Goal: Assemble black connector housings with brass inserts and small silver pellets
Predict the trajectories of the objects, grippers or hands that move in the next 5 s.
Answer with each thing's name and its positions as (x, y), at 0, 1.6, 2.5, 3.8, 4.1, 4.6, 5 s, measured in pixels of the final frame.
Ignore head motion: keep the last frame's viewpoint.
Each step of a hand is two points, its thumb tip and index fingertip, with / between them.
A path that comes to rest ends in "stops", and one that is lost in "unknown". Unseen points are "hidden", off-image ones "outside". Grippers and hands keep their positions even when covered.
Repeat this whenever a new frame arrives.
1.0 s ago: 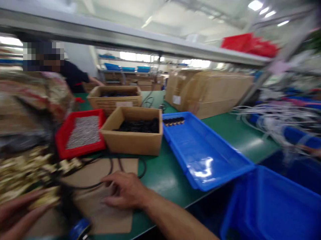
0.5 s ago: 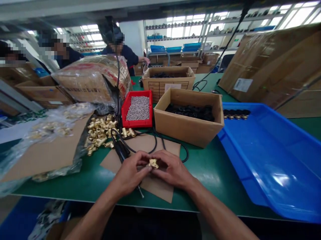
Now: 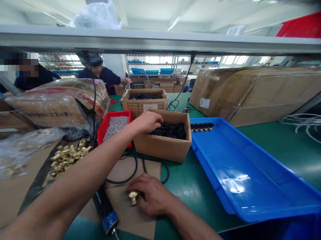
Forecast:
brass tee fitting: (133, 197) (133, 204) (133, 202) (128, 201) (128, 202) (125, 201) (123, 206)
round black connector housing: hidden hidden (136, 186) (128, 195) (128, 195) (125, 194) (122, 199)
right hand: (140, 200)/(127, 194) (134, 195)/(135, 174) (143, 187)/(134, 179) (127, 208)/(126, 174) (128, 208)/(124, 174) (127, 207)/(121, 173) (107, 141)/(108, 139)

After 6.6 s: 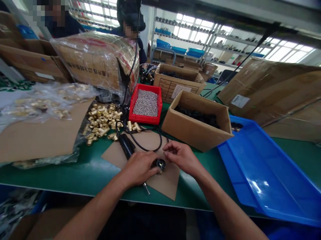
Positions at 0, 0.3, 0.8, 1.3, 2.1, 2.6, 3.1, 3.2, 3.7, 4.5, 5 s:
right hand: (165, 154)/(163, 152) (165, 164)/(166, 164) (163, 156)/(162, 152) (143, 110)/(143, 109) (155, 139)/(156, 138) (162, 159)/(162, 158) (161, 158)/(161, 154) (158, 145)/(157, 142) (143, 107)/(144, 107) (140, 102)/(143, 105) (164, 152)/(162, 152)

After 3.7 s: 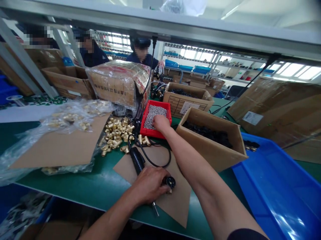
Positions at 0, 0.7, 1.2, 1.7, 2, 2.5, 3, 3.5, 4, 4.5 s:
brass tee fitting: (170, 189) (176, 191) (173, 190) (173, 188) (173, 187) (173, 186) (175, 185) stops
round black connector housing: (170, 182) (175, 183) (173, 183) (173, 182) (173, 182) (174, 182) (175, 182) stops
black and blue electric screwdriver: (138, 163) (138, 163) (138, 163) (138, 163) (138, 163) (138, 163) (144, 170) (162, 147) (163, 149) (166, 155)
left hand: (168, 188)/(170, 179) (175, 186)/(176, 182) (171, 187)/(171, 181) (171, 187)/(169, 182) (171, 187)/(171, 180) (167, 181)/(166, 173) (154, 166)/(145, 155) (191, 164)/(184, 146) (196, 169)/(192, 152) (194, 172)/(192, 161)
right hand: (154, 122)/(155, 122) (152, 119)/(155, 121) (175, 170)/(172, 169) (172, 185)/(172, 185) (174, 192)/(173, 176) (175, 192)/(172, 177) stops

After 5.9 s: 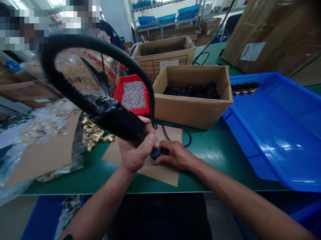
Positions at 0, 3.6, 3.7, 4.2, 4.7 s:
black and blue electric screwdriver: (125, 127) (116, 153) (115, 156) (117, 162) (117, 162)
left hand: (154, 135)/(147, 121) (115, 146)/(97, 138) (111, 148)/(94, 141) (121, 126)/(126, 122) (131, 126)/(129, 125)

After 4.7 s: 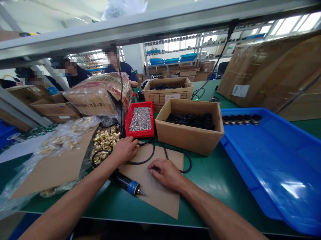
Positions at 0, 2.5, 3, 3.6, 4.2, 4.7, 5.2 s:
brass tee fitting: (137, 145) hidden hidden (158, 176) (154, 172) stops
round black connector housing: hidden hidden hidden (185, 108) (142, 168) (141, 170) (138, 178)

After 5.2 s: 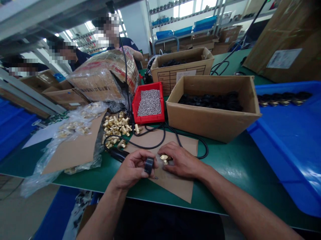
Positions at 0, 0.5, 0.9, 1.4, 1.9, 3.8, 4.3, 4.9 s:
brass tee fitting: (165, 159) (167, 162) (166, 162) (166, 161) (165, 161) hidden (159, 164) (159, 165)
round black connector housing: (149, 165) (163, 156) (166, 156) (165, 156) (165, 155) hidden (159, 158) (159, 159)
left hand: (149, 176)/(152, 157) (162, 162)/(165, 152) (164, 163)/(167, 152) (163, 161)/(165, 152) (162, 160)/(165, 152) unknown
right hand: (166, 168)/(160, 156) (166, 167)/(158, 144) (165, 167)/(159, 143) (165, 167)/(158, 142) (165, 166)/(158, 142) (147, 101)/(146, 104) (150, 138)/(150, 137) (161, 160)/(163, 159)

